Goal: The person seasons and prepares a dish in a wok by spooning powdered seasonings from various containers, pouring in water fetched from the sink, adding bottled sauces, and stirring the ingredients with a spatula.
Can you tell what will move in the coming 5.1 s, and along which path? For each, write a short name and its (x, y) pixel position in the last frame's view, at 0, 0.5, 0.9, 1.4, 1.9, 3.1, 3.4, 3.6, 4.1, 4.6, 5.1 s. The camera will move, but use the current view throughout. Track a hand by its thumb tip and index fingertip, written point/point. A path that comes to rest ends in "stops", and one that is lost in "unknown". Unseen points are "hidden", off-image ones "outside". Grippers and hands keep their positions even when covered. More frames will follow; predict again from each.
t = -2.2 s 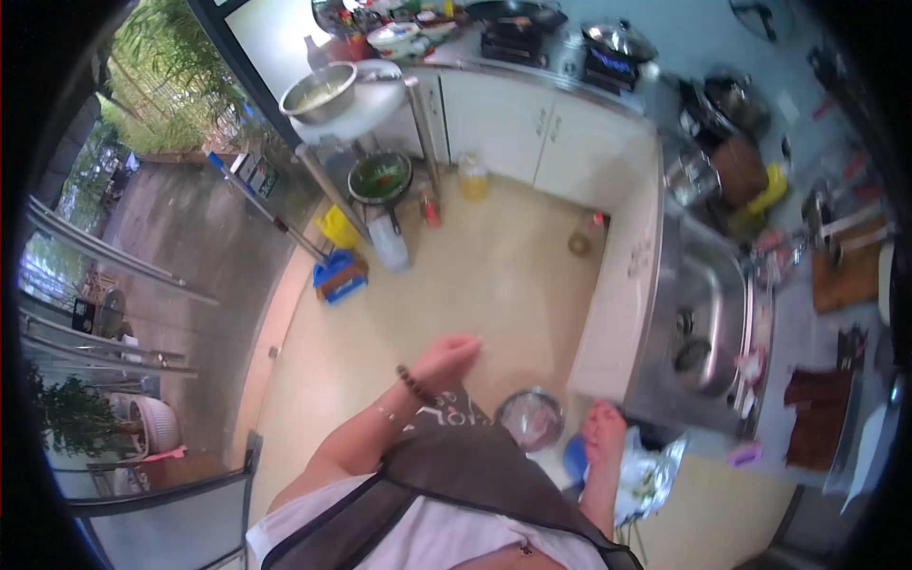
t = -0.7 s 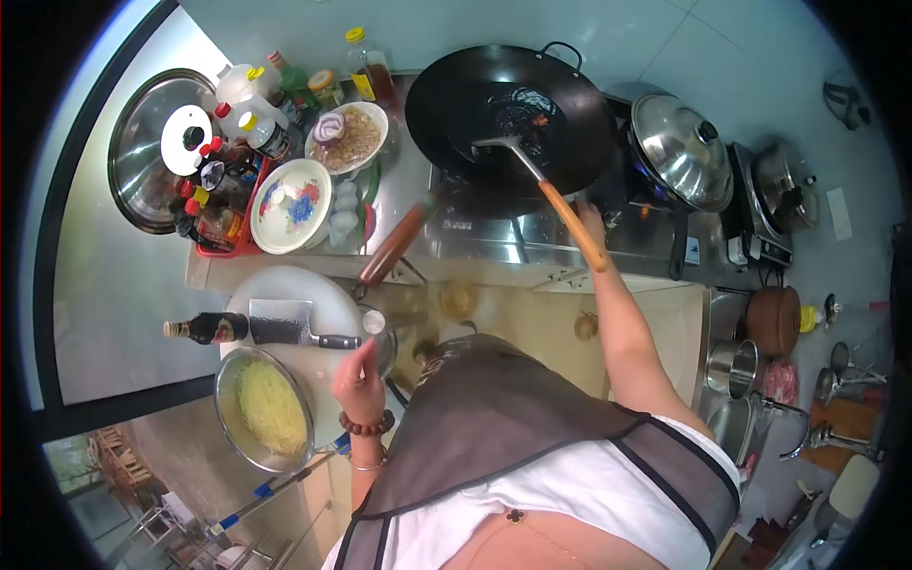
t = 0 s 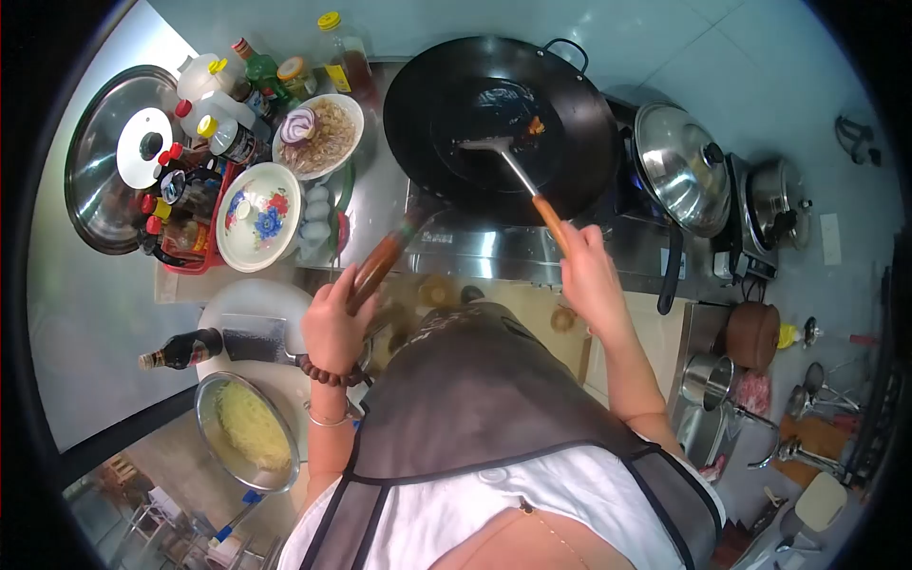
metal spatula with wooden handle: (533, 192) (634, 133) (579, 169) (528, 139) (557, 159) hidden hidden (565, 188) stops
black-lidded jar of white salt: (722, 265) (722, 265) (722, 265) (722, 265) (722, 265) (722, 265) (722, 265) (731, 254) (716, 255) (653, 321) (457, 234)
small metal salt spoon: hidden hidden hidden hidden hidden hidden hidden hidden hidden (730, 354) (558, 277)
left hand: (371, 297)/(354, 265) (369, 292)/(352, 262) (371, 296)/(353, 265) (352, 294)/(327, 273) (315, 468)/(367, 442) unknown
right hand: (567, 259)/(568, 226) (697, 162)/(684, 138) (630, 186)/(615, 175) (571, 180)/(567, 161) (596, 211)/(591, 186) unknown

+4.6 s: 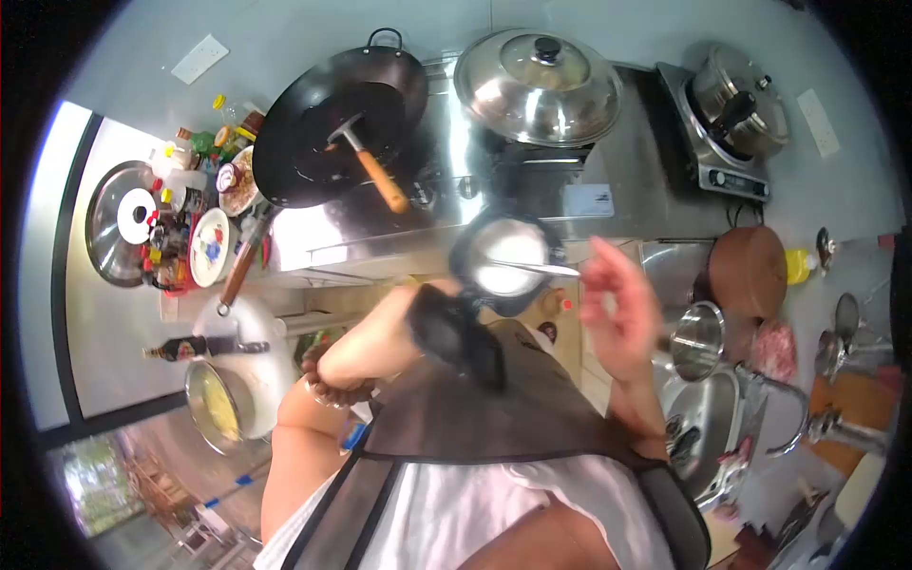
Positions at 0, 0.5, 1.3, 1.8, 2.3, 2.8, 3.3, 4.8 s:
black-lidded jar of white salt: (506, 261) (295, 226) (295, 167) (269, 158) (261, 158) (275, 162) (264, 172) hidden
small metal salt spoon: (534, 266) (239, 229) (275, 158) (291, 97) (292, 72) (247, 168) (278, 118) hidden
left hand: (448, 333)/(463, 317) (244, 284)/(249, 266) (245, 208)/(257, 213) (231, 187)/(243, 190) (226, 186)/(235, 198) (233, 205)/(245, 212) (232, 207)/(245, 209) unknown
right hand: (573, 298)/(593, 247) (260, 249)/(243, 233) (280, 140)/(283, 144) (304, 78)/(307, 78) (307, 87)/(299, 84) (256, 163)/(247, 156) (292, 94)/(293, 91) (722, 488)/(719, 484)

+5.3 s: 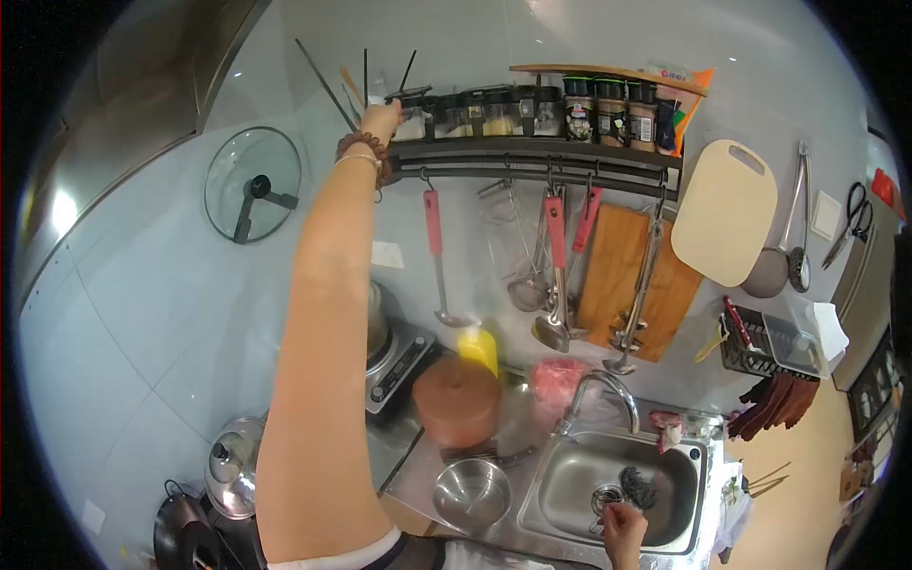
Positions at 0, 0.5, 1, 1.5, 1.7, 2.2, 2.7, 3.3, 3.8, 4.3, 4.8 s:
black-lidded jar of off-white powder: (447, 117) (448, 116) (434, 101) (314, 423) (283, 560) hidden outside outside outside outside outside
small metal seasoning spoon: hidden hidden hidden (323, 399) (323, 399) outside hidden outside outside outside outside
left hand: (399, 98)/(401, 116) (439, 114)/(431, 122) (425, 102)/(421, 116) (262, 444)/(275, 460) outside unknown
right hand: (606, 510)/(605, 511) (580, 508)/(581, 501) (567, 526)/(567, 521) (468, 558)/(460, 529) outside/(331, 523) unknown

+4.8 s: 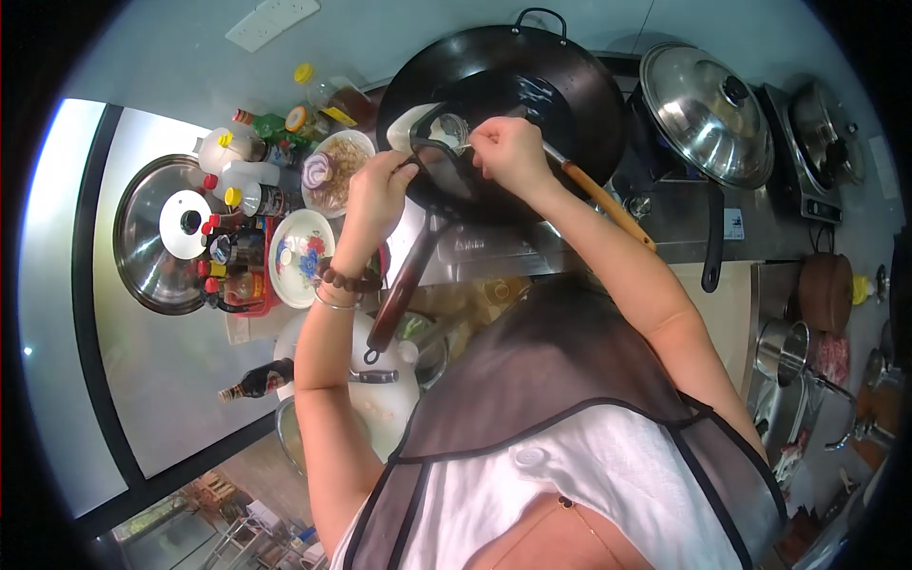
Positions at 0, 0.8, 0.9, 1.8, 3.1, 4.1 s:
right hand: (474, 137)/(472, 148) (473, 136)/(474, 139) (477, 133)/(475, 141) (489, 135)/(484, 147) (797, 465)/(792, 465) (790, 470)/(782, 473)

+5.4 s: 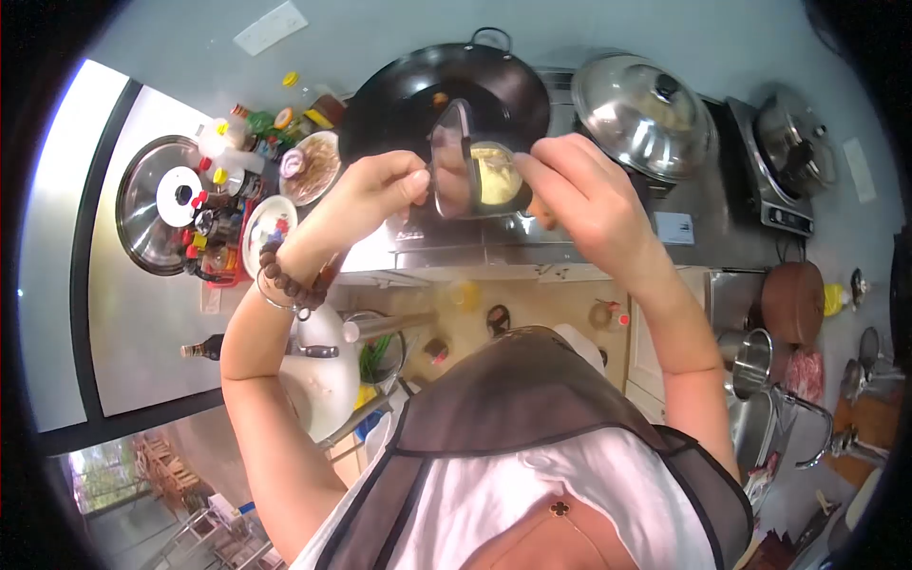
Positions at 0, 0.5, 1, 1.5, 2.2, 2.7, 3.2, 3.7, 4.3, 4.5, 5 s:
black-lidded jar of yellow powder: (492, 177) (397, 146) (396, 141) (358, 136) (349, 133) (541, 77) hidden hidden hidden hidden hidden
small metal seasoning spoon: (504, 160) (408, 126) (419, 135) (369, 121) (409, 107) hidden hidden hidden hidden hidden hidden
left hand: (426, 181)/(422, 196) (354, 149)/(357, 165) (362, 139)/(363, 154) (327, 133)/(325, 147) (327, 133)/(325, 137) (467, 30)/(476, 50) unknown
right hand: (545, 184)/(533, 156) (433, 147)/(431, 138) (432, 125)/(431, 128) (391, 135)/(385, 131) (427, 101)/(424, 95) (710, 142)/(726, 120) (792, 459)/(793, 455) (766, 481)/(763, 478) (778, 471)/(777, 468) (776, 469)/(774, 467) unknown

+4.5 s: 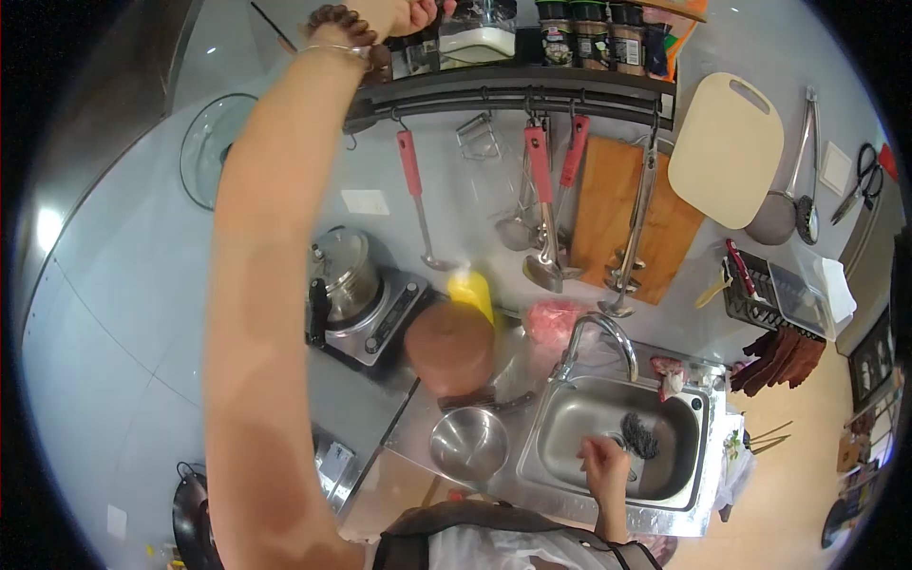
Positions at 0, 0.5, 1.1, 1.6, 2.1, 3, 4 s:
black-lidded jar of white crystals: (477, 31) (388, 110) (224, 526) outside outside outside (384, 460)
small metal seasoning spoon: hidden hidden (208, 522) outside (180, 546) (178, 546) hidden
left hand: outside (314, 60)/(328, 106) (201, 547)/(212, 543) outside outside outside (370, 478)/(382, 490)
right hand: (585, 444)/(585, 442) (533, 191)/(533, 151) (214, 521)/(210, 515) outside (175, 532)/(179, 536) (172, 538)/(177, 539) (436, 559)/(439, 555)

